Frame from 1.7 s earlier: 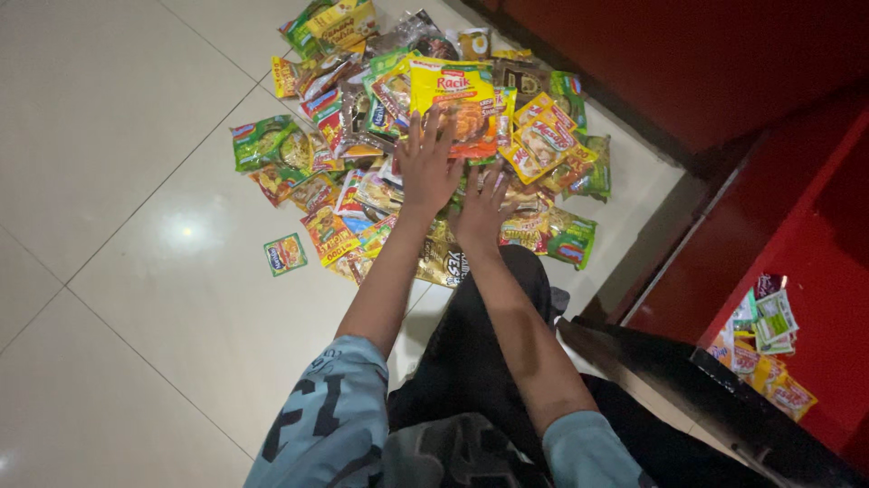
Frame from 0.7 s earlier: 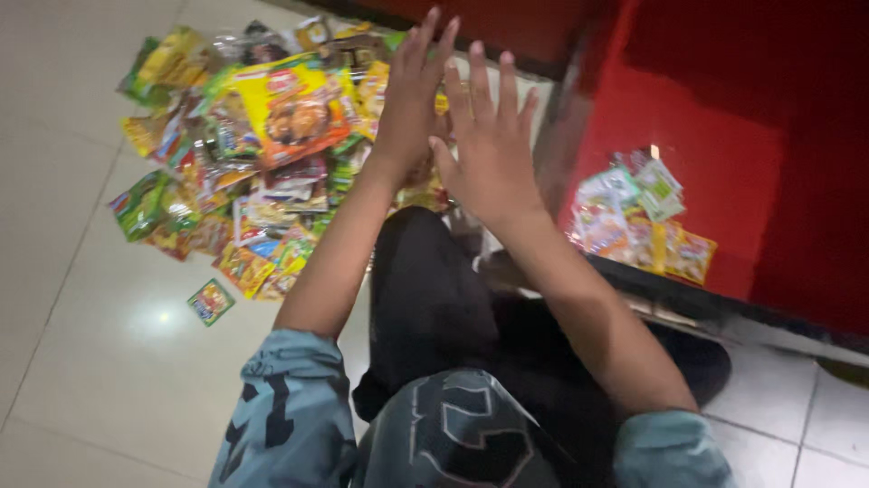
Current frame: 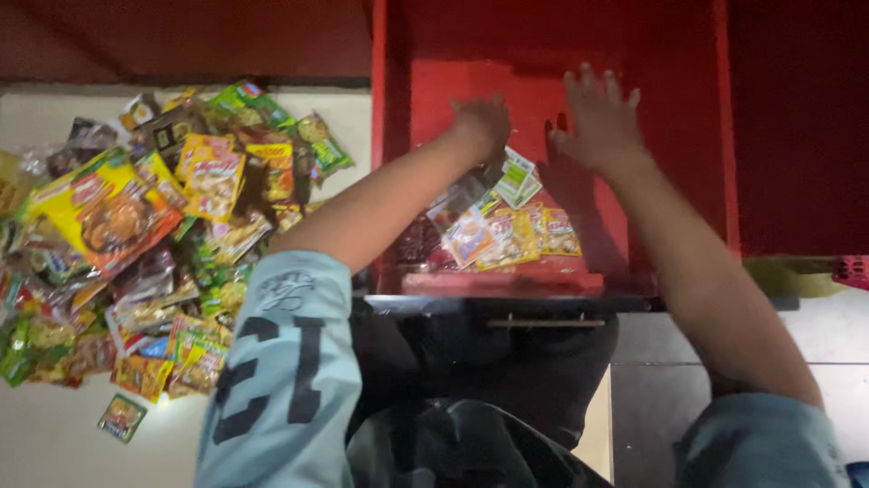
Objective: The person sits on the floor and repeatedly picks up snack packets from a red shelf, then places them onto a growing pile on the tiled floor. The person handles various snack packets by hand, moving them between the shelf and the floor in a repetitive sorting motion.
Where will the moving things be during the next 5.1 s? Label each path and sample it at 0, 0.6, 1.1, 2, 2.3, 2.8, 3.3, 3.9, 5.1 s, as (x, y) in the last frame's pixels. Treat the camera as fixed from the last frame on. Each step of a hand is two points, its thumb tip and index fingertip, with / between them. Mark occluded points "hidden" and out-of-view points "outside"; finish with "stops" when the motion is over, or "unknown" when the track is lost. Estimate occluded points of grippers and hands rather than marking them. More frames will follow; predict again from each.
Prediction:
green and white Marimas sachet: (515, 176) (516, 166) (518, 135) (370, 164) (237, 238) (123, 314) (104, 306) (119, 286) (102, 252)
dark brown and red sachet: hidden hidden hidden (371, 126) (225, 199) (191, 237) (168, 263) (153, 246) (173, 214)
left hand: (504, 150)/(496, 110) (515, 179)/(495, 128) (507, 160)/(508, 148) (359, 174)/(360, 148) (212, 261)/(208, 235) (83, 344)/(80, 324) (61, 331)/(41, 317) (90, 309)/(43, 299) (135, 320)/(72, 295)
right hand: (552, 142)/(570, 75) (544, 158)/(558, 100) (543, 158)/(560, 106) (522, 149)/(543, 71) (299, 227)/(287, 136) (121, 337)/(132, 274) (146, 276)/(146, 248) (147, 298)/(117, 279) (143, 320)/(124, 266)

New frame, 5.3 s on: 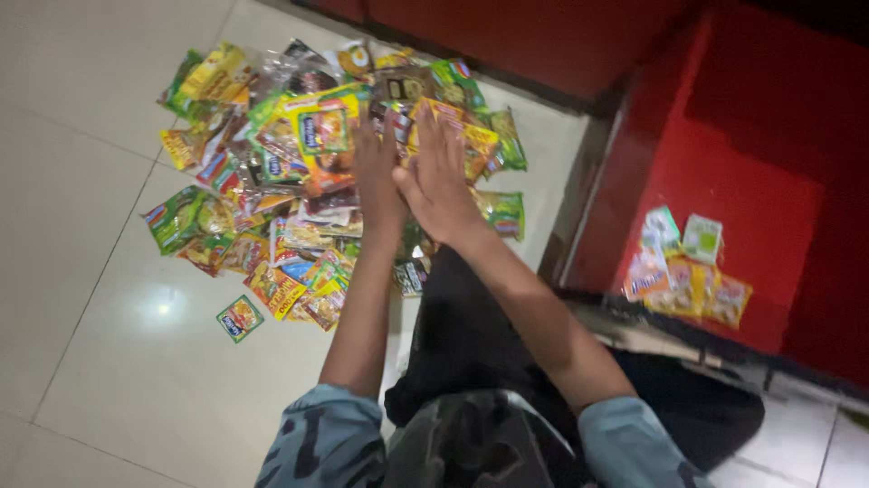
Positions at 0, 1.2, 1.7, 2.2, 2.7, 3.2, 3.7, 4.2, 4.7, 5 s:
bunch of green drink sachets: (688, 236) (702, 215) (664, 214) (660, 211) (701, 190) (720, 184) (760, 166) (733, 175) (726, 147) (523, 181)
left hand: (417, 151)/(387, 108) (678, 215)/(701, 194) (684, 216)/(672, 203) (672, 202)/(667, 197) (703, 185)/(706, 175) (722, 176)/(746, 159) (761, 181)/(750, 168) (722, 189)/(728, 171) (707, 159)/(724, 121) (517, 199)/(502, 153)
right hand: (395, 174)/(419, 112) (765, 178)/(819, 136) (794, 180)/(844, 145) (794, 183)/(835, 155) (794, 188)/(832, 162) (788, 194)/(817, 171) (785, 195)/(827, 163) (782, 199)/(827, 164) (799, 189)/(863, 132) (621, 237)/(693, 162)

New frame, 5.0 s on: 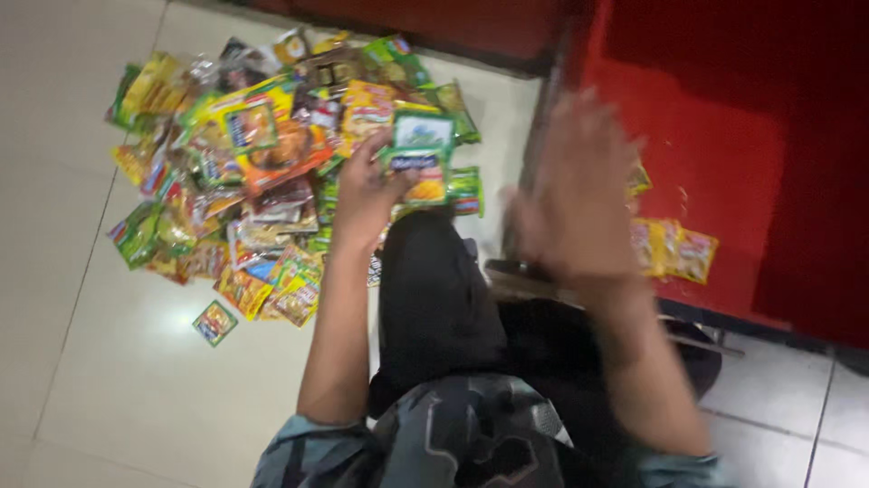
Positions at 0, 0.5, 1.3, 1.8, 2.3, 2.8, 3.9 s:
bunch of green drink sachets: (421, 156) (238, 195) (251, 153) (257, 137) stops
small yellow sachet: (637, 179) (637, 179) (637, 179) (637, 179) (637, 179) (640, 157) (647, 175)
left hand: (416, 175)/(396, 129) (237, 214)/(197, 185) (291, 170)/(253, 137) (510, 99)/outside (634, 155)/(663, 100) (607, 193)/(640, 148) (624, 225)/(657, 163)
right hand: (507, 202)/(560, 113) (321, 227)/(320, 169) (310, 225)/(305, 160) (480, 224)/(512, 127) (710, 174)/(743, 103) (698, 176)/(729, 119) (675, 193)/(701, 146)

